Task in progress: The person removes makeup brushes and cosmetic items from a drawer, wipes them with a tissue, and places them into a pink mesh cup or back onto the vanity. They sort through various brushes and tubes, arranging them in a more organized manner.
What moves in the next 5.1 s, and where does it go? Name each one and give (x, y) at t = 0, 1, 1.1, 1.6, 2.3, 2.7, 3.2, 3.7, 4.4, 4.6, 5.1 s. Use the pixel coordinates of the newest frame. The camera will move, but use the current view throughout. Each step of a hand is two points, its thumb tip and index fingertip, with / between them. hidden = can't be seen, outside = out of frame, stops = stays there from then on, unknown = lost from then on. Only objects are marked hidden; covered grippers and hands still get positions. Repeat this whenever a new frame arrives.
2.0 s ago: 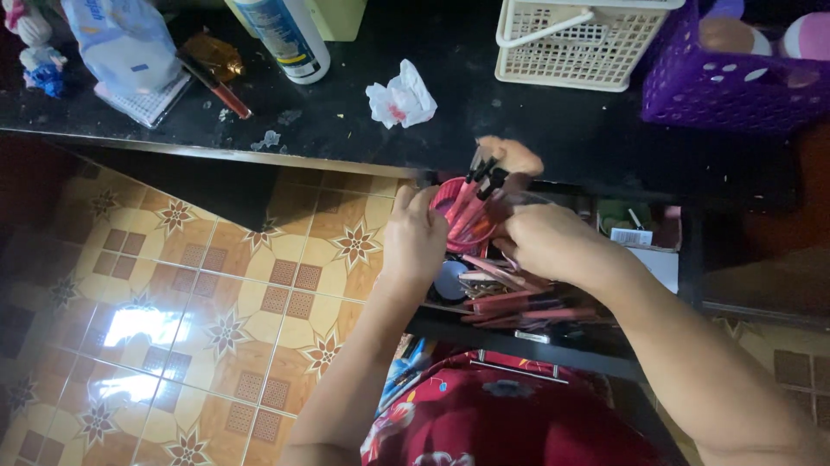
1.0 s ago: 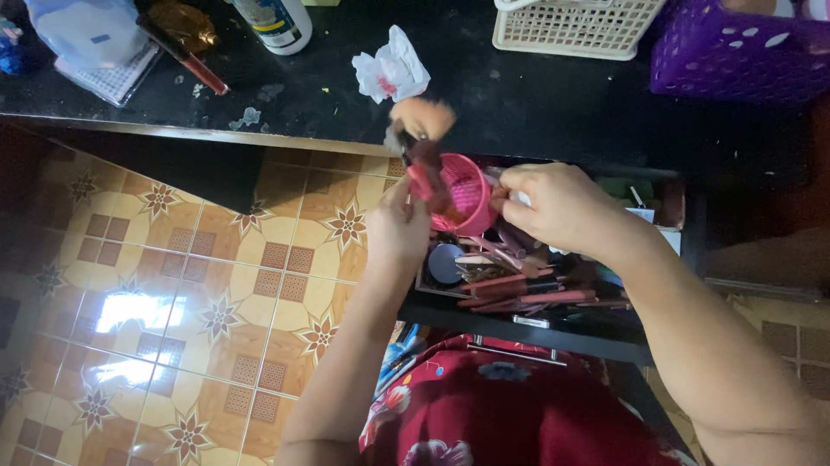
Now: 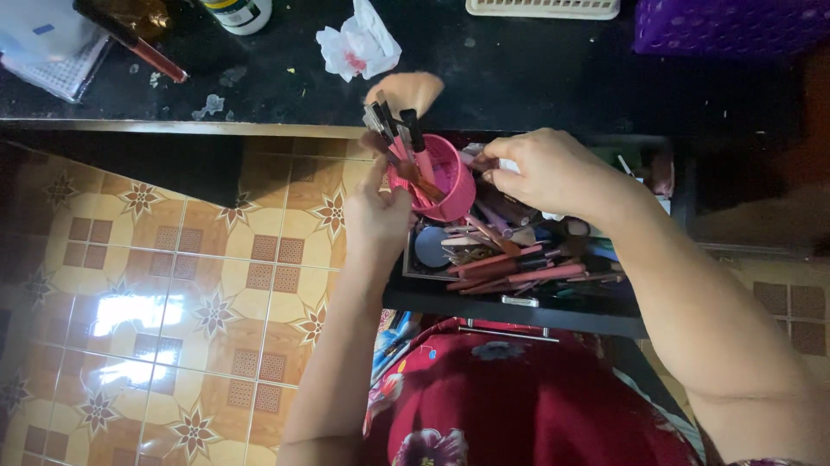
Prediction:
pink mesh cup of brushes: (434, 179) (438, 182) (437, 182) (426, 174) (321, 206) (308, 186) (513, 62) (536, 49) stops
crumpled tissue with red stain: (358, 45) (358, 45) (358, 45) (358, 45) (358, 45) (358, 45) (358, 45) (322, 55) (220, 65) stops
white wiping tissue: (511, 167) (517, 171) (516, 170) hidden hidden (490, 239) (489, 237) (549, 266) (597, 219) (597, 228) (583, 216)
large bunch of pink makeup brushes: (490, 252) (490, 252) (490, 252) (490, 252) (490, 252) (490, 252) (490, 252) (490, 252) (490, 252) (490, 252) (517, 255)
left hand: (395, 190)/(385, 151) (400, 193)/(391, 146) (399, 193)/(391, 148) (372, 187)/(363, 142) (268, 237)/(234, 188) (255, 214)/(218, 168) (462, 40)/outside (387, 83)/(381, 68) (405, 153)/(419, 137) (501, 217)/(497, 180) (522, 284)/(510, 219)
right hand: (492, 180)/(487, 171) (498, 182)/(504, 176) (500, 182)/(508, 177) (492, 181)/(494, 179) (472, 249)/(490, 221) (477, 265)/(484, 245) (477, 260)/(481, 238) (489, 256)/(495, 245) (537, 200)/(527, 191) (539, 236)/(527, 216) (523, 197)/(523, 195)

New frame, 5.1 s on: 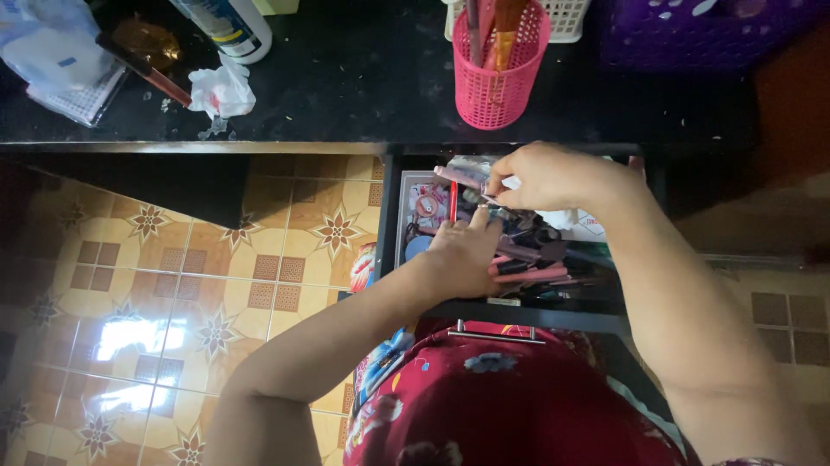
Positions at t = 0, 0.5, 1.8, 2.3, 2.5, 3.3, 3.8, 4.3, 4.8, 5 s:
white wiping tissue: (558, 217) (554, 218) (552, 221) (552, 224) (556, 222) (557, 224) (586, 246) (653, 299) (662, 292) (660, 292)
large bunch of pink makeup brushes: (499, 258) (502, 254) (347, 36) (386, 28) (379, 30) (373, 49) stops
small bunch of long pink and dark brushes: (534, 276) (534, 276) (534, 276) (534, 276) (534, 276) (534, 276) (536, 267) (559, 265) stops
left hand: (507, 287)/(495, 227) (509, 278)/(498, 243) (367, 62)/(357, 45) (382, 44)/outside (380, 41)/(342, 4) (458, 125)/(450, 135) (528, 284)/(538, 261) (550, 266)/(547, 276) (568, 273)/(563, 273) (566, 284)/(559, 276)
right hand: (501, 202)/(502, 200) (501, 195)/(501, 194) (498, 212)/(498, 210) (501, 207)/(501, 208) (505, 208)/(505, 209) (500, 196)/(512, 208) (520, 188)/(503, 188) (629, 255)/(609, 243) (643, 241)/(619, 248) (637, 241)/(616, 248)

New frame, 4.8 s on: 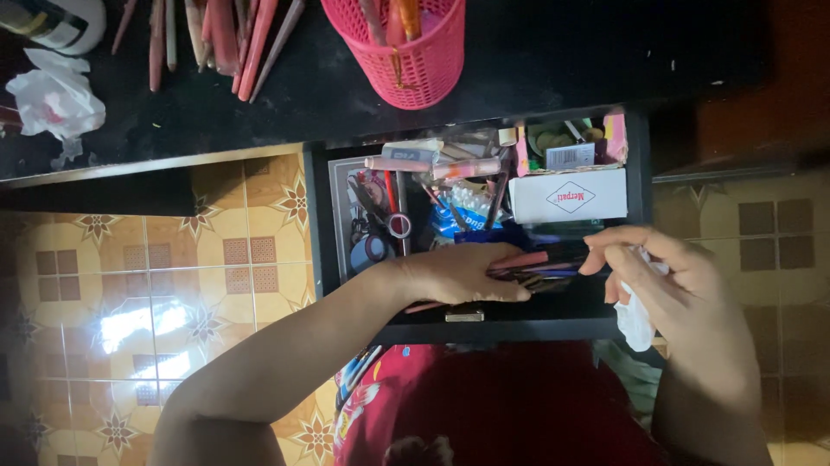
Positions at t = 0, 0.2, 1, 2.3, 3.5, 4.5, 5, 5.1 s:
small bunch of long pink and dark brushes: (519, 268) (519, 269) (493, 259) (121, 6) stops
thin gray makeup brush: hidden hidden hidden hidden hidden hidden (306, 62) (293, 129)
left hand: (527, 291)/(527, 274) (526, 302)/(522, 280) (498, 296)/(490, 279) (290, 54)/(280, 40) (547, 285)/(535, 278) (197, 68)/(209, 86) (292, 72)/(282, 56) (379, 148)/(377, 150)
right hand: (613, 251)/(585, 255) (606, 251)/(582, 257) (610, 241)/(589, 242) (615, 257)/(594, 251) (635, 250)/(613, 248) (628, 246)/(609, 244) stops

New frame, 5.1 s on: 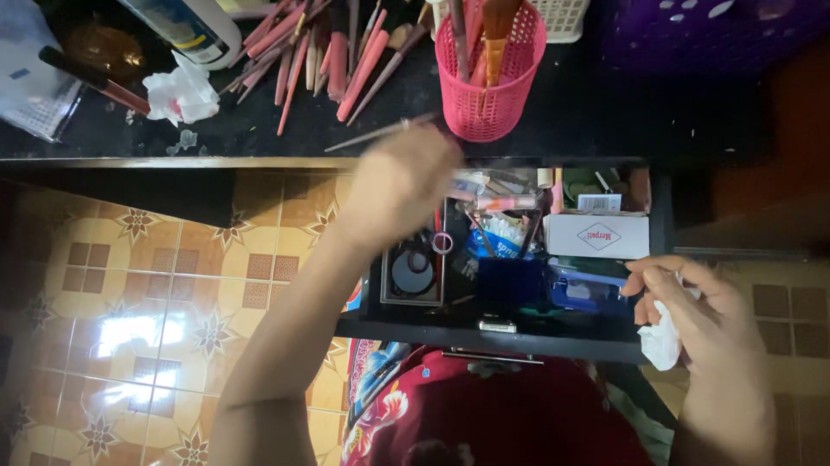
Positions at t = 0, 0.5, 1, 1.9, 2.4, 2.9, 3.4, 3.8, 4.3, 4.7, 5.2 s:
thin gray makeup brush: (383, 132) (420, 177) (433, 176) hidden hidden hidden hidden hidden hidden hidden hidden
dark mauve makeup brush: (532, 233) (532, 233) (532, 233) (532, 233) (534, 222) (393, 189) outside (313, 7) hidden hidden hidden
slim brown makeup brush: hidden hidden hidden hidden hidden hidden hidden hidden (427, 212) (405, 162) (361, 13)
long pale pink cosmetic tube: (448, 190) (448, 190) (448, 190) (448, 190) (448, 190) (448, 190) (448, 190) (455, 197) (454, 209) stops
left hand: (446, 156)/(444, 158) (458, 216)/(464, 218) (480, 225)/(491, 220) (460, 97)/(456, 96) (516, 243)/(521, 223) (363, 205)/(363, 197) (355, 41)/(330, 9) (426, 197)/(433, 189) (408, 202)/(412, 199) (388, 176)/(405, 163) (347, 20)/outside
right hand: (647, 273)/(631, 271) (647, 276)/(630, 275) (645, 274)/(626, 274) (644, 276)/(622, 276) (643, 272)/(620, 275) (642, 272)/(621, 271) (645, 272)/(622, 272) stops

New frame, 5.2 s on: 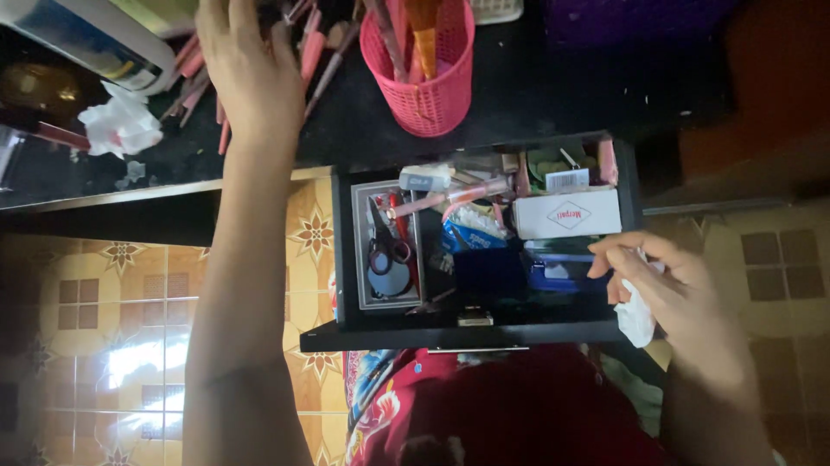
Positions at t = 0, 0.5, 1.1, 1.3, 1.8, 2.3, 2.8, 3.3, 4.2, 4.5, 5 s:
white wiping tissue: (634, 315) (634, 316) (575, 288) (528, 279) (514, 292) (500, 305) (500, 303) (524, 286) (483, 250) (471, 253) (487, 234)
slim brown makeup brush: (285, 19) (258, 25) stops
small dark makeup brush: (438, 298) (438, 298) (438, 298) (438, 298) (449, 290) (447, 287) (449, 286) (462, 279) (435, 253) (435, 257) (230, 108)
left hand: (272, 29)/outside (299, 126)/(278, 85) (361, 276)/(359, 260) (358, 275)/(356, 266) (350, 266)/(347, 255) (356, 274)/(351, 264) (360, 277)/(354, 267) (360, 277)/(355, 265) (415, 258)/(420, 252) (424, 274)/(430, 263) (232, 146)/(252, 165)
right hand: (614, 253)/(591, 259) (610, 257)/(592, 259) (542, 301)/(538, 288) (502, 292)/(499, 277) (460, 292)/(455, 297) (428, 300)/(442, 294) (440, 298)/(442, 295) (477, 295)/(478, 286) (442, 269)/(428, 238) (432, 270)/(424, 239) (449, 197)/(451, 182)

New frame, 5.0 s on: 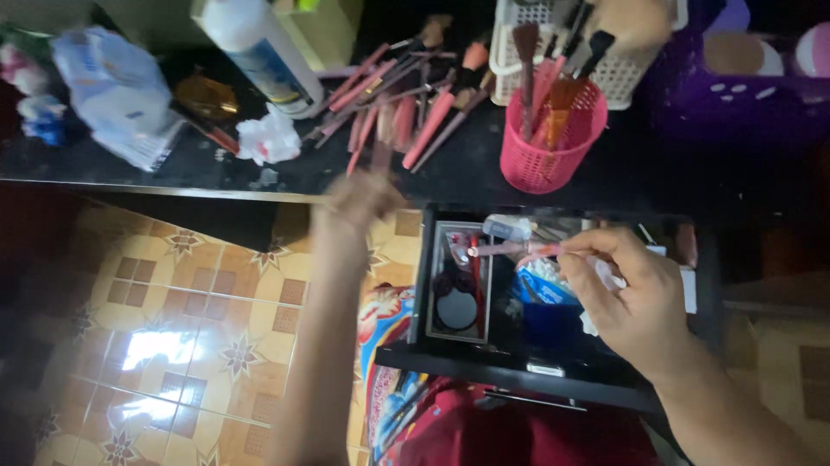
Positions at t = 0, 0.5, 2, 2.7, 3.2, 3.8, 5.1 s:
white wiping tissue: (600, 295) (701, 346) (702, 355) (698, 357) (701, 358) (712, 360) (728, 370)
thin gray makeup brush: hidden hidden (471, 197) (459, 129) (459, 140) stops
small dark makeup brush: (381, 149) hidden (391, 94) stops
curved pink band: (550, 269) (550, 269) (550, 269) (550, 269) (563, 272) (553, 258) (632, 181)
left hand: (385, 181)/(392, 198) (348, 62)/(345, 66) (448, 215)/(453, 194) (441, 160)/(443, 154) (559, 293)/(570, 297) (579, 287)/(578, 287) (644, 173)/(678, 155)
right hand: (570, 257)/(571, 244) (739, 308)/(741, 306) (686, 306)/(682, 304) (683, 306)/(677, 303) (680, 310)/(670, 307) (685, 310)/(679, 310) (727, 317)/(719, 313)

